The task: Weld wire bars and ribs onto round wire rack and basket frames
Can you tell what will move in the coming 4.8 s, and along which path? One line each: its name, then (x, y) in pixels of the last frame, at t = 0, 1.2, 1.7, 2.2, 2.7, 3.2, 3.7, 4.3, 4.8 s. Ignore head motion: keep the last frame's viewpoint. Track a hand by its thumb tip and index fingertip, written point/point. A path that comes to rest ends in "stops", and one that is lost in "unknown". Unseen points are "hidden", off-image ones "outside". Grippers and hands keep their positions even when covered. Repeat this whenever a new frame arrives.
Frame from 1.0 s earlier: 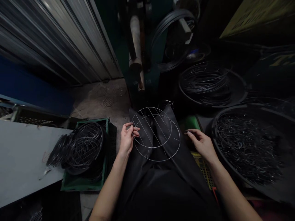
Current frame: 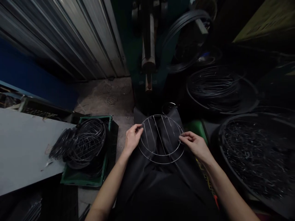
round wire rack frame: (161, 139) (162, 138) (160, 137) (161, 135) (163, 133) (163, 134) (162, 136) (162, 137) (163, 134)
left hand: (142, 129)/(142, 127) (145, 128)/(141, 121) (144, 123)/(143, 124) (143, 123)/(142, 124) (143, 122)/(141, 120) (143, 122)/(140, 120) (145, 122)/(142, 120) (149, 124)/(145, 118) (142, 125)/(139, 123)
right hand: (179, 136)/(181, 137) (179, 136)/(180, 139) (178, 134)/(178, 135) (182, 121)/(180, 119) (184, 120)/(182, 120) (183, 122)/(181, 121) (184, 125)/(182, 124) (179, 134)/(176, 133) (179, 132)/(178, 133)

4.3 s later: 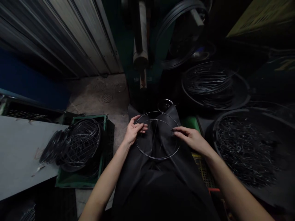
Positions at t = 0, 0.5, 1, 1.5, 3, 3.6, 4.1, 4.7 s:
round wire rack frame: (158, 136) (159, 133) (160, 134) (161, 135) (147, 120) (143, 119) (143, 119) (136, 111)
left hand: (144, 123)/(140, 116) (137, 125)/(134, 122) (140, 126)/(136, 126) (142, 128)/(141, 129) (126, 115)/(128, 117) (121, 115)/(124, 118) (122, 115)/(126, 115) (113, 106)/(118, 107)
right hand: (175, 132)/(172, 131) (175, 130)/(173, 131) (184, 125)/(182, 119) (179, 120)/(175, 121) (162, 101)/(162, 102) (158, 102)/(160, 102) unknown

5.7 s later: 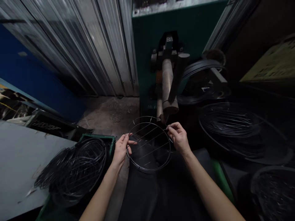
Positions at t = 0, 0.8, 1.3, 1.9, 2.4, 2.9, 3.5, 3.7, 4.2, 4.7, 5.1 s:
round wire rack frame: (149, 144) (152, 143) (150, 143) (150, 144) (151, 144) (150, 145) (149, 146) (152, 140) (154, 133) (152, 135) (151, 135)
left hand: (129, 135)/(132, 135) (131, 134)/(129, 137) (129, 135)/(129, 138) (128, 136)/(128, 139) (130, 137)/(129, 139) (128, 140)/(128, 143) (127, 142)/(127, 145) (132, 136)/(132, 139) (133, 129)/(132, 132) (131, 131)/(131, 134) (130, 132)/(131, 135)

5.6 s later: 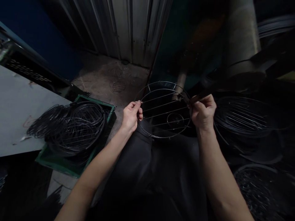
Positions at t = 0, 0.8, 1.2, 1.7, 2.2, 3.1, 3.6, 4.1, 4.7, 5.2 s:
round wire rack frame: (165, 110) (165, 113) (165, 114) (165, 116) (165, 114) (170, 116) (169, 115) (159, 147) (179, 170) (179, 171)
left hand: (143, 98)/(140, 105) (144, 95)/(141, 101) (145, 95)/(141, 101) (145, 96)/(141, 101) (145, 96)/(141, 100) (149, 101)/(145, 105) (149, 102)/(145, 105) (146, 119)/(142, 120) (172, 129)/(174, 122) (171, 137)/(170, 134)
right hand: (194, 100)/(199, 103) (193, 100)/(200, 103) (194, 100)/(196, 102) (205, 103)/(199, 102) (196, 114)/(187, 112) (202, 114)/(193, 116) (203, 116)/(192, 116) (192, 177)/(183, 171) (189, 149)/(183, 132) (198, 146)/(187, 136)

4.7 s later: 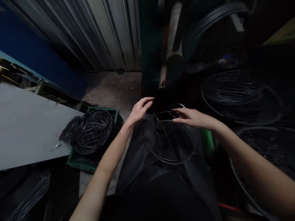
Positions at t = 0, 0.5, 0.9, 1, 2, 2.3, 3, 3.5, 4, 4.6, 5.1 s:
round wire rack frame: (171, 138) (170, 139) (166, 134) (166, 135) (162, 135) (163, 136) (163, 136) (164, 134) (162, 125) (165, 127) (163, 127)
left hand: (155, 108)/(157, 104) (158, 115)/(160, 114) (164, 109)/(165, 110) (166, 109)/(165, 111) (166, 116)/(161, 108) (166, 116)/(161, 111) (166, 117)/(161, 111) (165, 116)/(160, 110) (165, 106)/(160, 101) (160, 103)/(159, 103) (145, 134)/(146, 133)
right hand: (172, 119)/(169, 111) (177, 115)/(172, 112) (180, 119)/(176, 111) (179, 119)/(177, 111) (170, 122)/(169, 122) (170, 122)/(169, 121) (169, 121)/(169, 121) (170, 119)/(168, 120) (170, 112)/(169, 113) (172, 115)/(171, 116) (169, 116)/(169, 117)

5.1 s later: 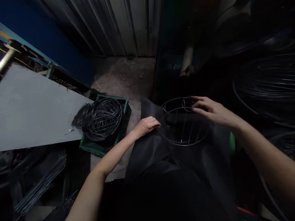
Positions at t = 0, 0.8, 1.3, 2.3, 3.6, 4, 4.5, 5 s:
round wire rack frame: (183, 122) (184, 122) (183, 123) (185, 121) (188, 123) (190, 122) (191, 110) (190, 106)
left hand: (160, 127)/(160, 126) (158, 126)/(161, 126) (158, 124)/(165, 123) (183, 94)/(187, 89) (190, 97)/(187, 98) (192, 95)/(189, 95) (191, 77)/(184, 82) (192, 75)/(189, 77)
right hand: (194, 109)/(192, 111) (198, 113)/(196, 113) (200, 113)/(199, 115) (196, 108)/(194, 109) (196, 110)/(193, 110) (197, 105)/(194, 105) (199, 88)/(196, 89) (202, 91)/(200, 92)

